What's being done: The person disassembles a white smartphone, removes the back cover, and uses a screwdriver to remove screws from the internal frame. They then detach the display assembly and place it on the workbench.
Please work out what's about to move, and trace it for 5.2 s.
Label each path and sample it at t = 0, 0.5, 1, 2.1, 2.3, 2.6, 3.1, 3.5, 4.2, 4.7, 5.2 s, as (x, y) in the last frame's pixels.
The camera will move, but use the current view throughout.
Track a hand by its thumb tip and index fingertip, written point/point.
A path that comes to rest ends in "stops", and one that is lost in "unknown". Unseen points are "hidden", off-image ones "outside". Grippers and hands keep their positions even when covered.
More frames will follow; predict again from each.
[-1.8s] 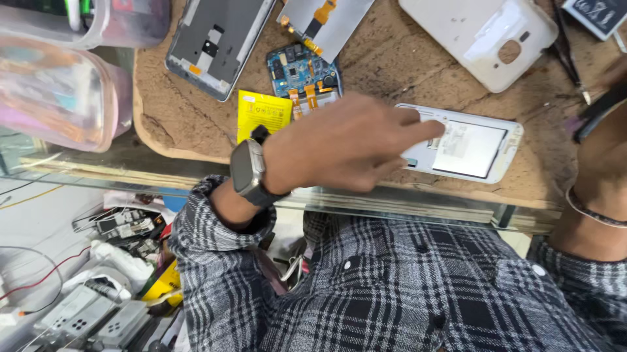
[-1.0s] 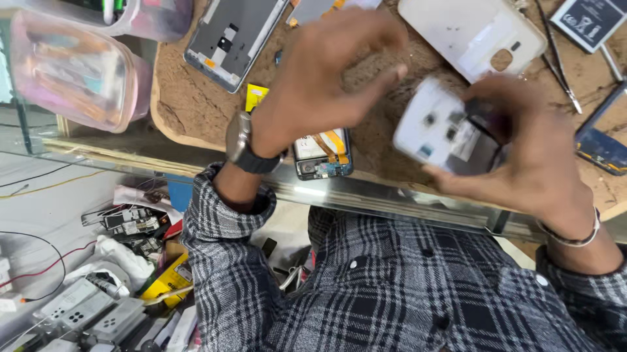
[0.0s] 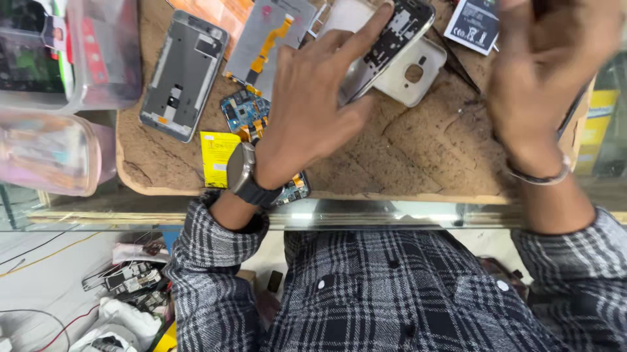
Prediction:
white smartphone: (384, 49) (367, 57) (331, 38) (390, 93) (390, 95) (384, 93) (319, 73) (315, 71) (336, 91) (375, 118) (379, 123)
purple and black screwdriver: (452, 88) (442, 97) (433, 106) (433, 106) (433, 106) (433, 106) (433, 106) (433, 106) (481, 83) (498, 127) (459, 136)
left hand: (367, 101)/(385, 8) (357, 100)/(374, 20) (336, 87)/outside (382, 133)/(404, 50) (380, 134)/(404, 57) (375, 124)/(390, 43) (335, 83)/(347, 59) (332, 82)/(344, 53) (255, 55)/(368, 42) (324, 74)/(412, 73) (338, 89)/(414, 78)
right hand: (496, 20)/outside (435, 33)/(431, 10) (370, 137)/(365, 127) (409, 99)/(425, 82) (405, 98)/(424, 80) (412, 97)/(428, 80) (427, 43)/(428, 38) (425, 45)/(420, 42) (470, 102)/(487, 67) (500, 126)/(515, 107) (447, 150)/(481, 124)

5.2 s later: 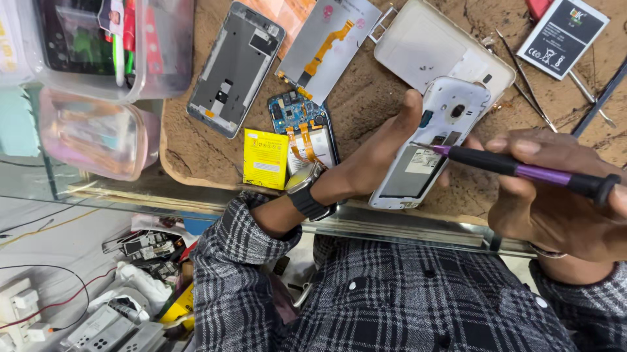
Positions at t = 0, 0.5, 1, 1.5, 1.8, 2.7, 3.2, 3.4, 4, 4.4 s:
white smartphone: (430, 144) (427, 148) (430, 151) (432, 158) (435, 156) (425, 155) (425, 150) (423, 146) (423, 149) (430, 147)
purple and black screwdriver: (519, 170) (499, 173) (501, 159) (496, 172) (502, 164) (464, 172) (472, 148) (467, 145) (469, 149) (465, 155)
left hand: (405, 107)/(467, 104) (413, 100)/(464, 127) (419, 103)/(445, 98) (424, 106)/(471, 134) (427, 107)/(467, 123) (408, 88)/(471, 105) (404, 90)/(463, 103) (397, 88)/(449, 89) (408, 81)/(470, 112) (407, 90)/(454, 94)
right hand: (497, 180)/(549, 163) (452, 166)/(538, 165) (469, 168)/(518, 140) (456, 170)/(554, 177) (461, 163)/(513, 150) (431, 175)/(522, 197) (447, 154)/(549, 153) (443, 145)/(536, 144) (433, 150)/(526, 146) (440, 148)/(521, 154)

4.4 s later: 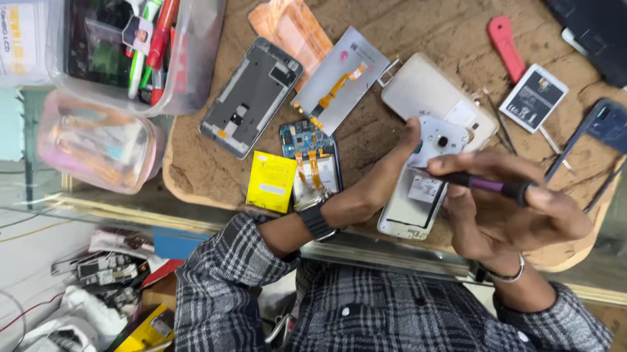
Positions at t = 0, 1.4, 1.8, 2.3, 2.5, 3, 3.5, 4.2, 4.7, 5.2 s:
white smartphone: (423, 179) (421, 180) (423, 178) (423, 177) (424, 177) (398, 149) (403, 149) (407, 150) (428, 181) (430, 185)
purple and black screwdriver: (473, 182) (485, 160) (488, 160) (504, 162) (513, 160) (519, 129) (521, 126) (546, 118) (521, 173) (532, 161)
left hand: (409, 127)/(444, 136) (412, 131)/(438, 130) (412, 131)/(449, 143) (414, 129)/(454, 145) (413, 130)/(458, 156) (375, 111)/(423, 116) (385, 116)/(435, 114) (382, 114)/(442, 127) (406, 138)/(466, 149) (420, 147)/(439, 129)
right hand: (445, 177)/(522, 181) (455, 166)/(542, 154) (445, 165)/(546, 158) (461, 169)/(515, 151) (478, 160)/(524, 147) (485, 136)/(554, 133) (484, 132)/(556, 128) (541, 130)/(551, 120) (502, 172)/(529, 156) (519, 167)/(545, 154)

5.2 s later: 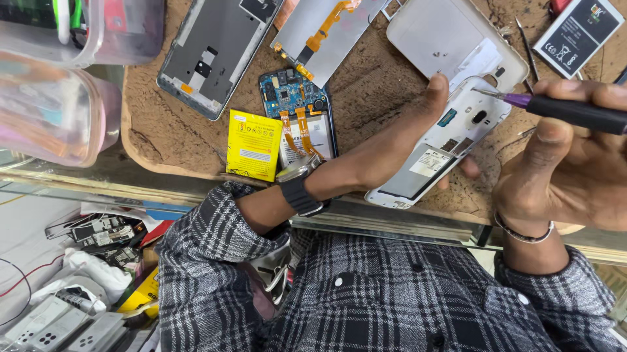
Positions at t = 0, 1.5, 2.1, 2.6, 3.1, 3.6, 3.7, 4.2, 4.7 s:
white smartphone: (440, 144) (441, 153) (449, 154) (448, 151) (452, 153) (440, 159) (448, 162) (445, 171) (444, 176)
purple and black screwdriver: (573, 111) (577, 100) (599, 105) (593, 95) outside (621, 104) outside outside outside
left hand: (433, 98)/(454, 72) (451, 94)/(468, 123) (464, 85)/(480, 125) (456, 77)/(475, 108) (470, 88)/(478, 154) (456, 85)/(480, 142) (456, 88)/(483, 143) (467, 94)/(481, 139) (460, 99)/(486, 145)
right hand: (553, 120)/(593, 102) (536, 104)/outside (535, 94)/outside (518, 99)/outside (550, 96)/outside (548, 114)/outside (560, 105)/outside (575, 114)/outside (552, 115)/outside

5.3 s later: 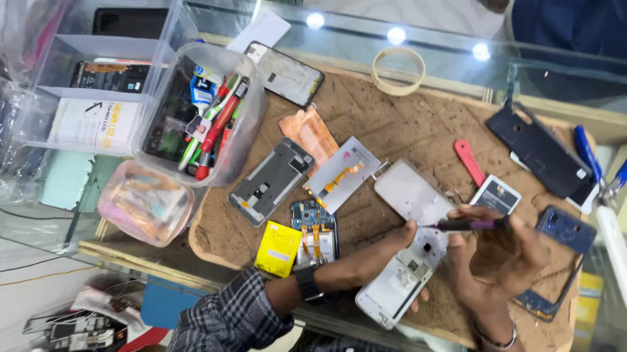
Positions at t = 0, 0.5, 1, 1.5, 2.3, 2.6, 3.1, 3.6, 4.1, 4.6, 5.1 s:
white smartphone: (403, 277) (402, 275) (407, 280) (408, 286) (406, 277) (405, 277) (403, 273) (406, 273) (400, 266) (372, 219) (416, 192)
purple and black screwdriver: (468, 225) (470, 233) (466, 243) (468, 234) (476, 225) (487, 224) (465, 268) (442, 288) (488, 259) (479, 204) (565, 212)
left hand: (408, 223)/(435, 261) (410, 225)/(435, 260) (415, 236)/(435, 270) (417, 232)/(440, 281) (432, 270)/(436, 284) (431, 269)/(434, 282) (432, 294)/(428, 223) (422, 292)/(422, 216) (406, 268)/(417, 219) (352, 185)/(393, 188) (374, 160)/(438, 167)
right hand: (452, 234)/(512, 220) (448, 240)/(511, 233) (446, 245)/(512, 245) (461, 240)/(517, 233) (458, 235)/(510, 220) (468, 233)/(516, 222) (436, 243)/(437, 233) (427, 246)/(431, 236) (458, 234)/(461, 235) (454, 205)/(466, 179) (549, 218)/(567, 196)

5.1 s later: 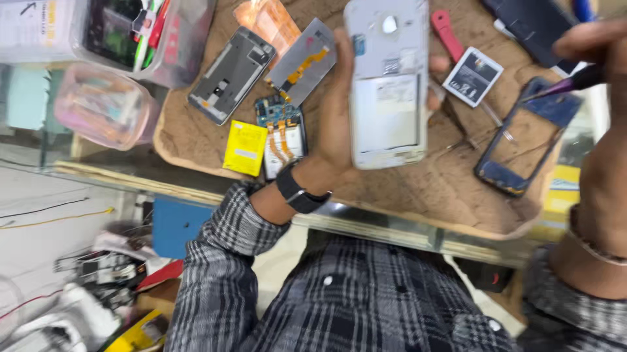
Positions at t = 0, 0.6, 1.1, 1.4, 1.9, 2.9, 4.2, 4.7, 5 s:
white smartphone: (389, 83) outside outside outside outside outside (388, 164) (380, 158) (390, 168)
purple and black screwdriver: (578, 81) outside outside outside outside outside (403, 214) (372, 203) (445, 178)
left hand: (332, 45)/(418, 44) outside outside outside outside outside (370, 146)/(392, 147) (363, 166)/(365, 119) (379, 202)/(375, 149)
right hand: (555, 93)/(585, 58) (617, 101)/outside (614, 126)/outside (608, 124)/outside (602, 123)/outside (597, 101)/outside (385, 223)/(411, 199) (358, 214)/(373, 192) (431, 183)/(463, 171)

